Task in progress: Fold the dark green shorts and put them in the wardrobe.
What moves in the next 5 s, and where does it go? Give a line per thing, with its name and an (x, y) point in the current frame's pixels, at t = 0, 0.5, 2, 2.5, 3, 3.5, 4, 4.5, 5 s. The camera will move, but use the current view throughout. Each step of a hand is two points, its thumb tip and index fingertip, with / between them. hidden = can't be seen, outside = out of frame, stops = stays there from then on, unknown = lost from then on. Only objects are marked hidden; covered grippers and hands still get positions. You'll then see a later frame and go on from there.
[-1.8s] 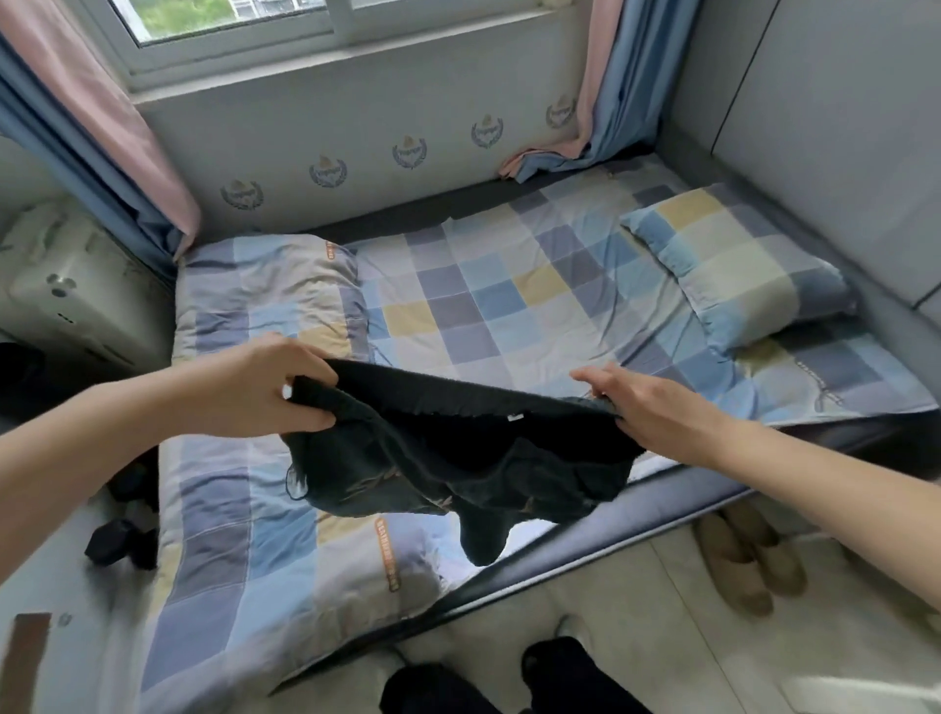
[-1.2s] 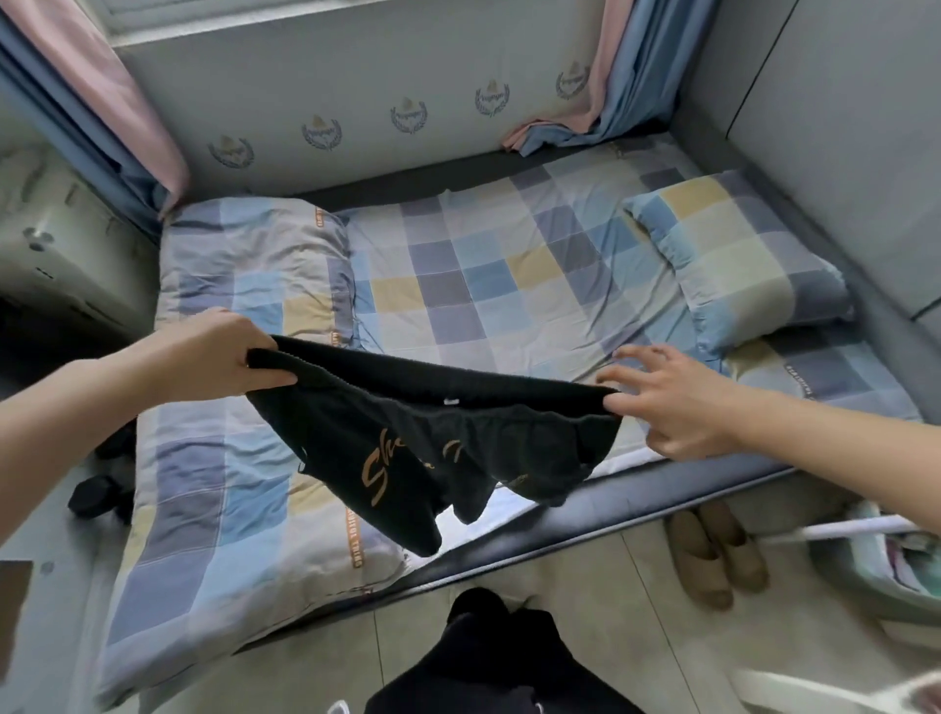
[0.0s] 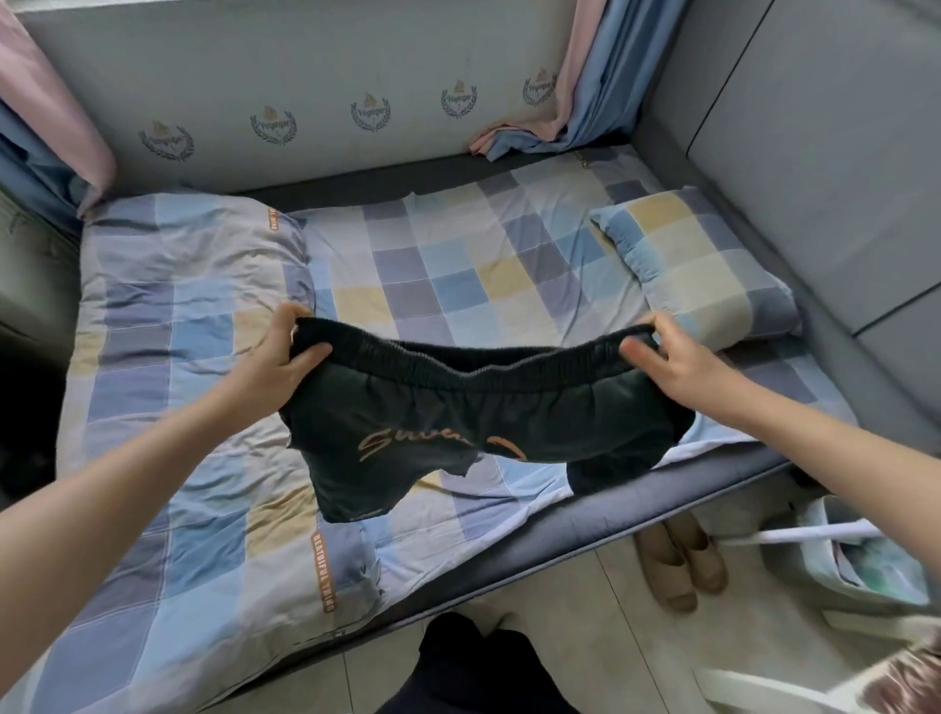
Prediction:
dark green shorts: (478, 412) (522, 448) (477, 391) (476, 401) (480, 402) (483, 402) (476, 397) (457, 413) (432, 425)
left hand: (325, 345)/(313, 328) (371, 455)/(390, 448) (381, 323)/(366, 317) (493, 441)/(487, 417) (511, 468)/(499, 442) (520, 470)/(511, 450) (546, 425)/(551, 420) (503, 450)/(508, 451) (391, 501)/(392, 505)
right hand: (621, 338)/(629, 342) (658, 382)/(646, 387) (526, 285)/(528, 283) (564, 388)/(577, 383) (593, 418)/(594, 421) (610, 418)/(613, 417) (550, 382)/(548, 391) (493, 339)/(493, 338) (396, 328)/(399, 333)

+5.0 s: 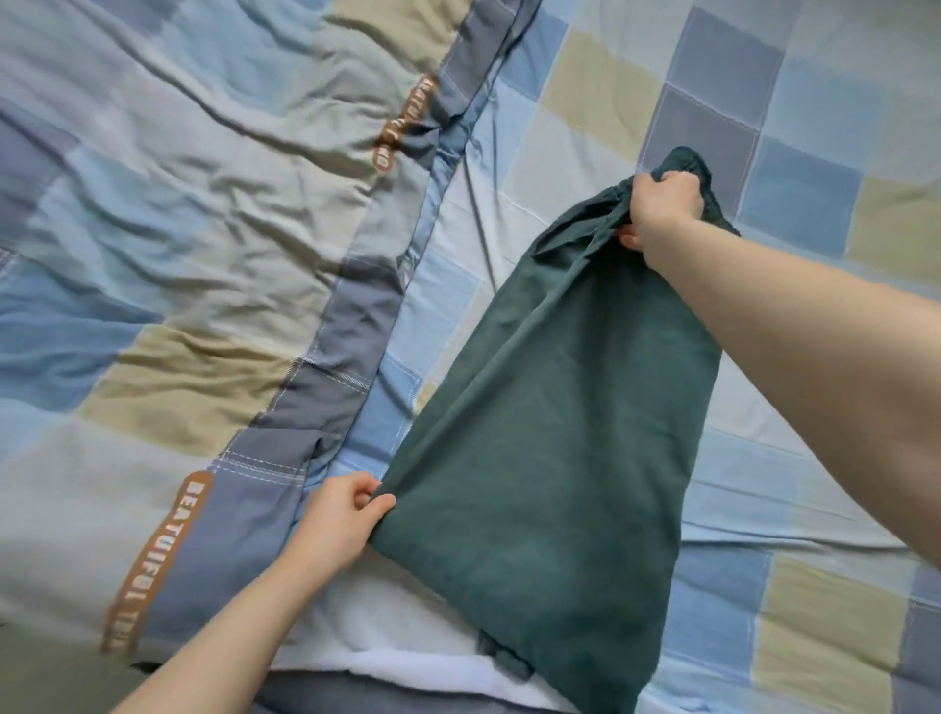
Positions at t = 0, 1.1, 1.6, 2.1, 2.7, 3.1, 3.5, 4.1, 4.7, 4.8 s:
dark green shorts: (566, 427) (554, 407) (551, 405) (556, 402) (576, 398) (573, 413) (566, 405) (592, 441) (566, 450) (566, 445)
left hand: (390, 500)/(385, 515) (375, 451)/(375, 462) (373, 449)/(372, 456) (371, 453)/(369, 466) (400, 475)/(400, 485) (387, 480)/(385, 488) (378, 480)/(376, 488) (408, 533)/(417, 534) (605, 671)/(645, 613) (607, 665)/(636, 610)
right hand: (643, 177)/(638, 191) (649, 496)/(634, 482) (641, 525)/(635, 553) (628, 548)/(620, 531) (656, 561)/(618, 557) (669, 566)/(617, 564) (611, 586)/(604, 596) (689, 659)/(668, 660) (670, 562)/(691, 570) (682, 560)/(714, 589)

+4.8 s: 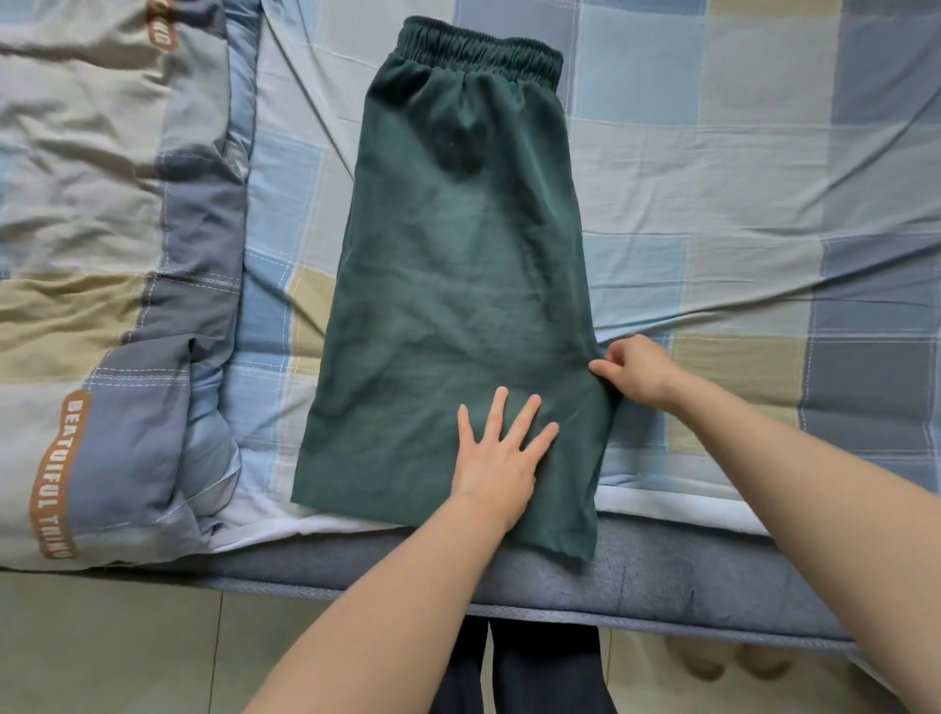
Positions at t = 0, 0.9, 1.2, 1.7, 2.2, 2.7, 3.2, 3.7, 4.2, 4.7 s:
dark green shorts: (460, 291) (441, 283) (443, 283) (447, 286) (448, 268) (462, 217) (471, 289) (470, 276) (471, 411) (468, 361)
left hand: (533, 468)/(553, 418) (482, 440)/(477, 463) (450, 447)/(445, 453) (320, 373)/(376, 373) (336, 384)/(374, 387) (337, 315)/(331, 337) (306, 398)/(319, 358) (360, 329)/(420, 326) (334, 459)/(404, 446) (365, 350)/(372, 343)
right hand: (589, 363)/(617, 377) (542, 414)/(502, 399) (532, 416)/(488, 392) (532, 418)/(501, 403) (511, 410)/(501, 418) (540, 346)/(552, 366) (648, 363)/(624, 338) (572, 327)/(528, 321) (599, 443)/(537, 424) (557, 360)/(565, 355)

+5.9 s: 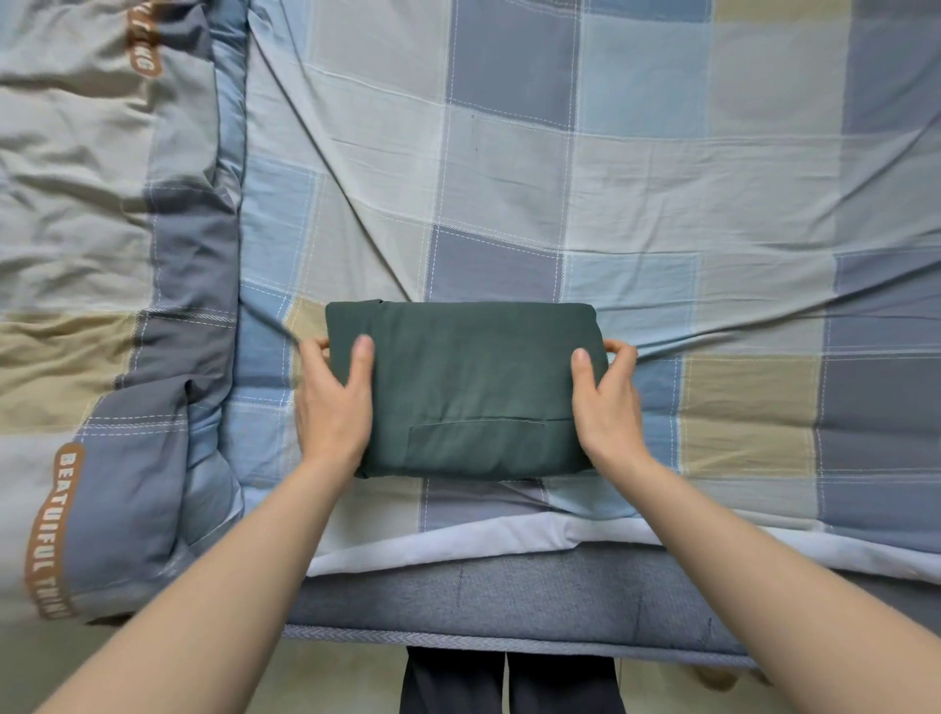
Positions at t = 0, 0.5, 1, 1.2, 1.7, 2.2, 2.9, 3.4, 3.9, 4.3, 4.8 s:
dark green shorts: (468, 389) (476, 413) outside hidden hidden hidden hidden hidden hidden hidden hidden
left hand: (360, 337)/(342, 348) (383, 392)/(358, 385) (175, 684)/(55, 554) unknown
right hand: (580, 352)/(596, 350) (585, 376)/(607, 356) outside unknown

